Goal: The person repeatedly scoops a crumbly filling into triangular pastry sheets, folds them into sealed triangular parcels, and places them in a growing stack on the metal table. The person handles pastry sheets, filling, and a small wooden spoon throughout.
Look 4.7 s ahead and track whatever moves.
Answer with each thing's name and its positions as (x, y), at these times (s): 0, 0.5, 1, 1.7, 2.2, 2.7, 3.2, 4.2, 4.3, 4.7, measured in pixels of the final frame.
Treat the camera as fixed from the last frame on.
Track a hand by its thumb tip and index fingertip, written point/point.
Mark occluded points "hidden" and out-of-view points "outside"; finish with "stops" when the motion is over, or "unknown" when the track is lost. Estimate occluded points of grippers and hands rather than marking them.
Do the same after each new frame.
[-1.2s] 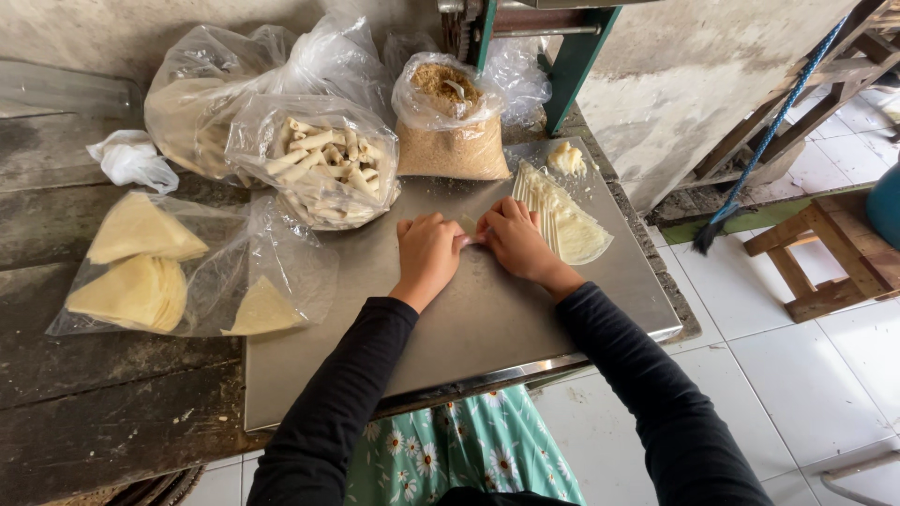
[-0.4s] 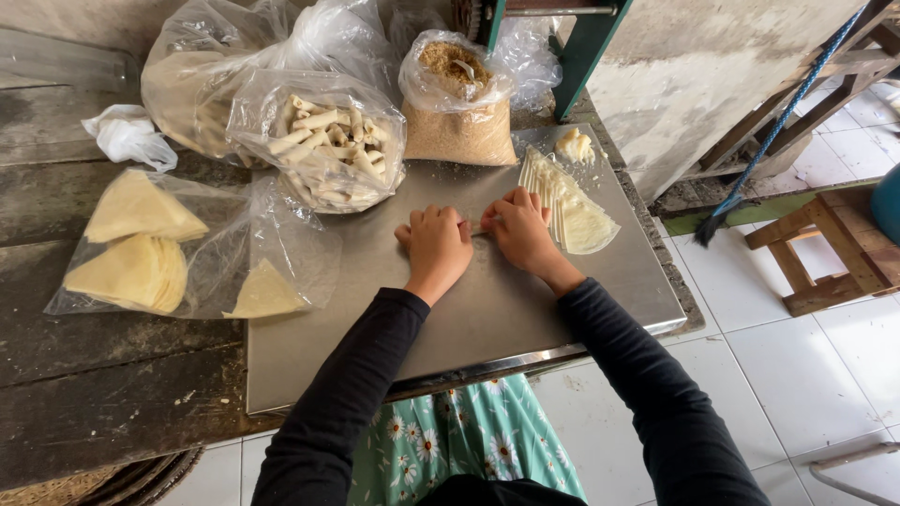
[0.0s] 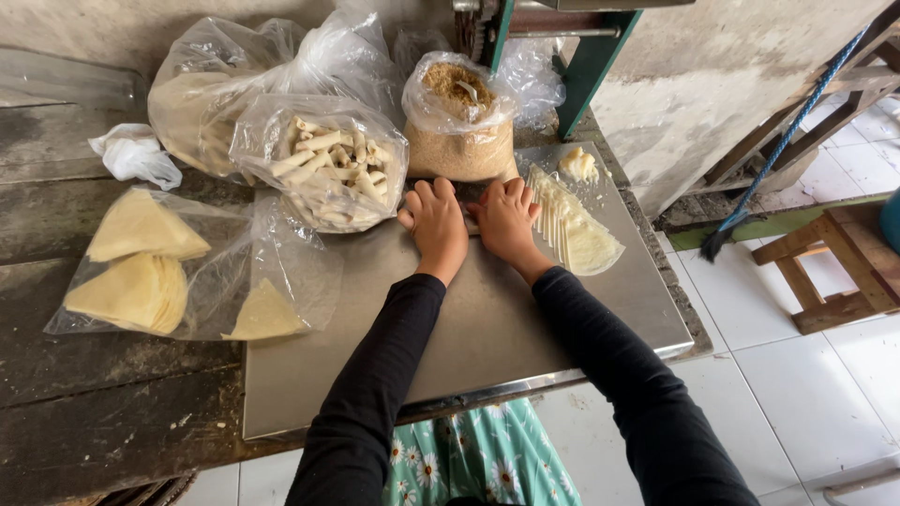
small rolled pastry: (471, 222) (496, 220) hidden hidden hidden hidden hidden hidden hidden hidden
triangular pastry sheet: (593, 249) (593, 249) (593, 249) (606, 231) (518, 178) (492, 243) stops
small wooden spoon: (467, 93) (467, 93) (467, 93) (467, 93) (467, 93) (467, 93) (467, 93) (478, 82) (478, 55) (493, 73)
left hand: (449, 200)/(448, 189) (498, 221)/(486, 219) (504, 206)/(515, 192) (587, 224)/(583, 210) (469, 218)/(478, 217) (469, 251)/(458, 231) (463, 251)/(459, 241) (465, 243)/(459, 244) (469, 254)/(460, 246) (469, 250)/(459, 243)
right hand: (472, 207)/(487, 198) (523, 172)/(529, 170) (631, 122)/(627, 128) (601, 216)/(598, 213) (518, 205)/(515, 200) (490, 137)/(508, 94) (496, 234)/(488, 218) (473, 76)/(468, 68) (485, 46)/(481, 44) (525, 37)/(511, 54)

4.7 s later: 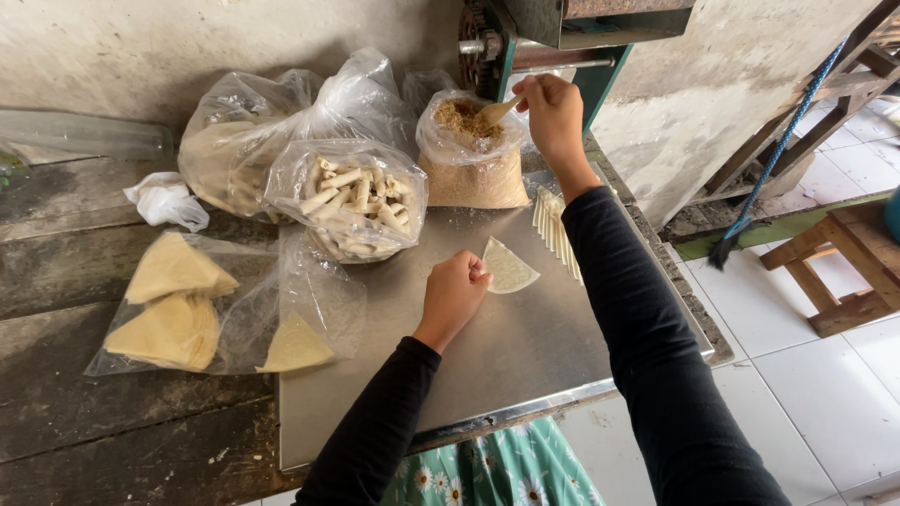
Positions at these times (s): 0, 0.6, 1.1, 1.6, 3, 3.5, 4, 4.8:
small wooden spoon: (501, 110) (511, 104) (523, 250) (520, 277) (474, 126) stops
right hand: (530, 77)/(517, 92) (557, 86)/(536, 94) (563, 228)/(544, 235) (543, 280)/(533, 275) (532, 277)/(542, 266) (525, 267)/(529, 263) (511, 278)/(507, 265) (504, 295)/(500, 277)

